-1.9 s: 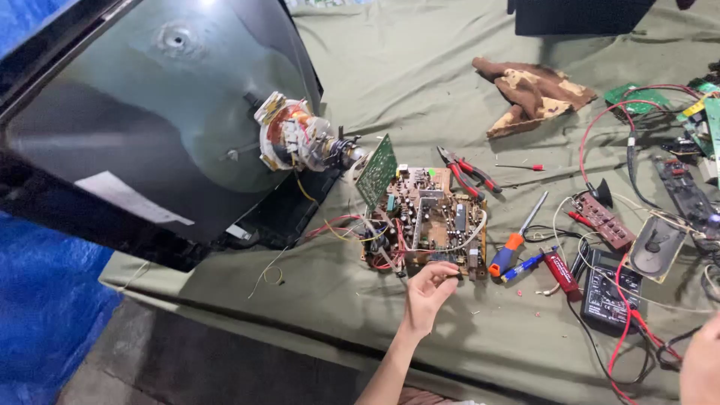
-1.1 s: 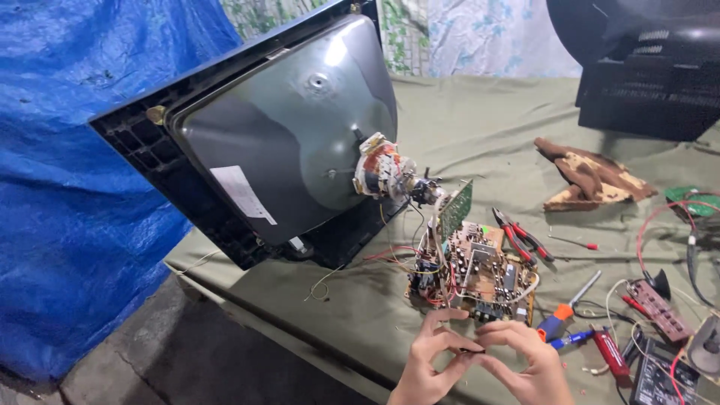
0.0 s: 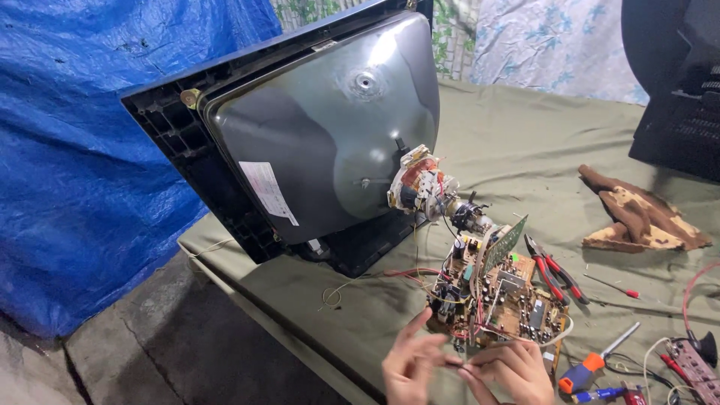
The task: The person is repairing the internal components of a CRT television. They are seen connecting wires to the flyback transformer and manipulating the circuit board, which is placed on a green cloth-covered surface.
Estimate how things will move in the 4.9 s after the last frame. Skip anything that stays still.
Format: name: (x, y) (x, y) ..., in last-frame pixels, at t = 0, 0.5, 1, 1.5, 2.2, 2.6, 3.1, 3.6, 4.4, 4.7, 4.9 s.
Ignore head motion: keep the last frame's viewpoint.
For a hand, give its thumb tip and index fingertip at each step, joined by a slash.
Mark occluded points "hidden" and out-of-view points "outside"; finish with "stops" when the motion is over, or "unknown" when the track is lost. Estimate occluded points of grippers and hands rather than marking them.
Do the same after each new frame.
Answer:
small piece of black electrical tape: (460, 364) hidden hidden hidden hidden (435, 204) stops
thin dark deflection yoke wire: (446, 222) (446, 222) (446, 222) (442, 225) (442, 234) (444, 230) (443, 227) (441, 229) (439, 229) stops
left hand: (443, 353)/(448, 348) (414, 306)/(421, 296) (432, 245)/(429, 231) (436, 235)/(433, 223) (432, 223)/(432, 208) (434, 219)/(428, 204) (425, 219)/(431, 206) (417, 209)/(433, 214) (426, 210)/(429, 206) stops
right hand: (458, 368)/(467, 375) (487, 364)/(486, 367) (493, 378)/(489, 379) (483, 381)/(475, 387) (507, 271)/(513, 279) (443, 196)/(451, 210) (444, 201)/(446, 209) (446, 201)/(447, 206) (439, 209)/(447, 212) stops

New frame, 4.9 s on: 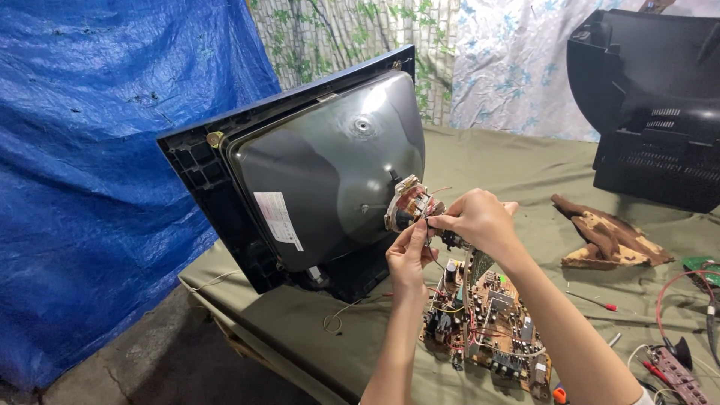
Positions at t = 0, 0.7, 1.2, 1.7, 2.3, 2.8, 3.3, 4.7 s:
small piece of black electrical tape: (428, 223) (425, 224) (425, 216) (424, 219) (418, 219) (416, 217) hidden (389, 216)
thin dark deflection yoke wire: (432, 253) (429, 254) (436, 239) (436, 238) (429, 233) (424, 233) (427, 234) (409, 232)
left hand: (422, 227)/(423, 223) (420, 226)/(422, 226) (425, 224)/(427, 217) (432, 223)/(423, 212) (429, 212)/(428, 207) (420, 219)/(416, 212) (419, 235)/(414, 232) (398, 214)/(384, 219)
right hand: (434, 221)/(439, 227) (427, 223)/(433, 224) (423, 217)/(463, 209) (423, 216)/(432, 227) (423, 218)/(427, 225) (422, 218)/(431, 227) (438, 194)/(440, 196) (436, 193)/(443, 193)

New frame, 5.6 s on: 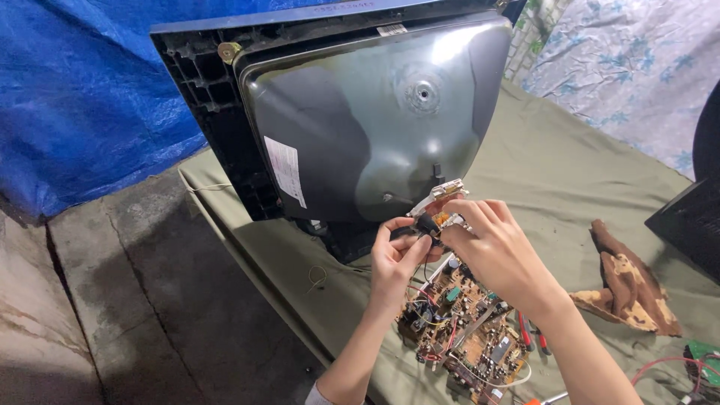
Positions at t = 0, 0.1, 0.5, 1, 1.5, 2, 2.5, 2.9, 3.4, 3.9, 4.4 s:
small piece of black electrical tape: (405, 233) (405, 234) (408, 236) (433, 237) (438, 240) (451, 249) (453, 242) (457, 243) (458, 251) (454, 256) (448, 253)
thin dark deflection yoke wire: (425, 264) (426, 266) (429, 264) (426, 265) (434, 262) (445, 269) (446, 256) (447, 260) (449, 263) (440, 257) (435, 253)
left hand: (427, 240)/(412, 223) (428, 241)/(414, 224) (429, 240)/(417, 225) (430, 239)/(413, 224) (435, 240)/(414, 227) (447, 251)/(420, 217) (454, 250)/(424, 221) (443, 253)/(432, 240) (446, 251)/(432, 227) (446, 265)/(414, 216) (432, 255)/(430, 246)
right hand: (448, 241)/(449, 242) (447, 242)/(450, 243) (445, 242)/(451, 244) (448, 243)/(452, 247) (446, 244)/(455, 245) (452, 242)/(456, 243) (460, 239)/(471, 243) (469, 233)/(477, 239) (460, 252)/(473, 252) (458, 252)/(469, 254) (453, 250)/(467, 252)

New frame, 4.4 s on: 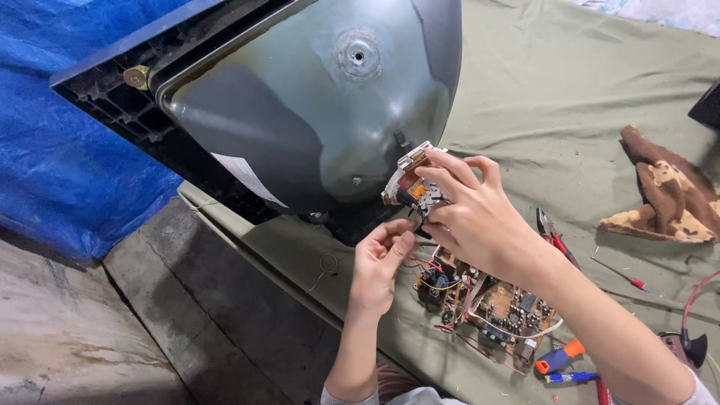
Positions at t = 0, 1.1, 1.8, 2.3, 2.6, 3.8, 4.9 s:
small piece of black electrical tape: (421, 232) (416, 228) (412, 224) (411, 224) (411, 222) (406, 226) (406, 226)
thin dark deflection yoke wire: (411, 233) (402, 237) (408, 246) (405, 248) (405, 245) (397, 245) (397, 247)
left hand: (410, 234)/(409, 223) (423, 232)/(419, 229) (412, 233)/(417, 243) (407, 229)/(413, 237) (404, 225)/(411, 239) (414, 240)/(382, 212) (417, 234)/(384, 248)
right hand: (425, 229)/(442, 226) (434, 222)/(432, 215) (433, 223)/(425, 227) (424, 230)/(422, 222) (428, 231)/(425, 221) (421, 222)/(412, 221) (423, 226)/(410, 220)

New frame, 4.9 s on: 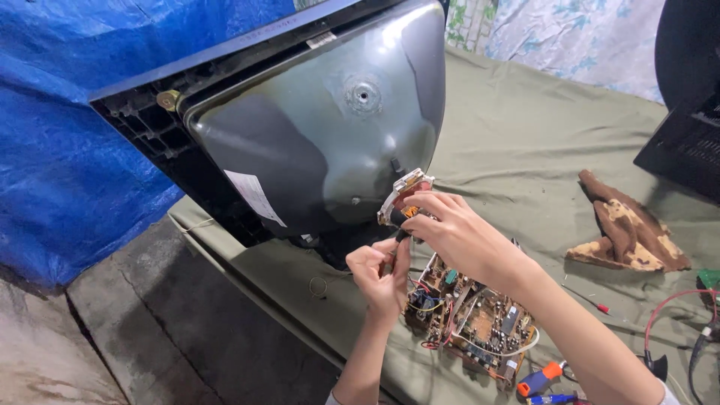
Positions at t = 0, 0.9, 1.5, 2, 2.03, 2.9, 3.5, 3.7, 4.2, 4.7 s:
left hand: (410, 244)/(382, 256) (400, 245)/(375, 247) (401, 254)/(380, 240) (398, 250)/(382, 240) (400, 249)/(382, 239) (406, 248)/(381, 242) (405, 251)/(382, 254) stops
right hand: (417, 234)/(406, 229) (407, 242)/(415, 241) (414, 240)/(416, 247) (413, 246)/(421, 253) (412, 246)/(421, 253) (408, 242)/(408, 239) (415, 236)/(422, 236) (414, 235)/(422, 236) (412, 238)/(416, 239) (421, 234)/(411, 238)

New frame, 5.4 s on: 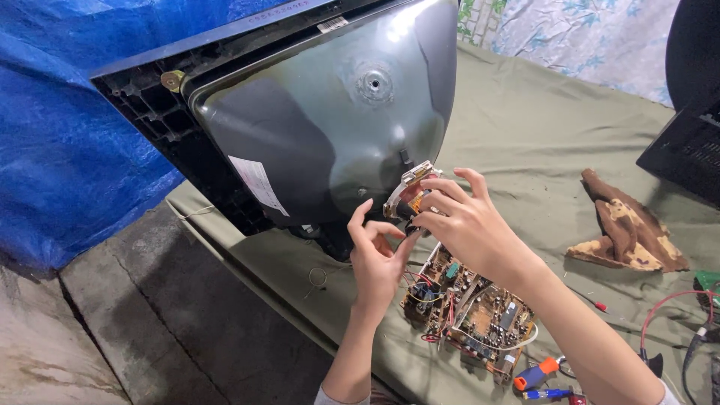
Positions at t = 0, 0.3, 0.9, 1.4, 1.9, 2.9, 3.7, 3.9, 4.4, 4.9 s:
thin dark deflection yoke wire: (399, 244) (406, 255) (409, 256) (407, 253) (410, 251) (420, 248) (419, 246) stops
left hand: (415, 232)/(373, 205) (411, 232)/(384, 204) (410, 227)/(380, 207) (410, 229)/(373, 213) (420, 234)/(404, 234) (407, 228)/(416, 233) (414, 229)/(417, 235) (419, 232)/(416, 231) (414, 230)/(415, 243) (404, 228)/(410, 221)

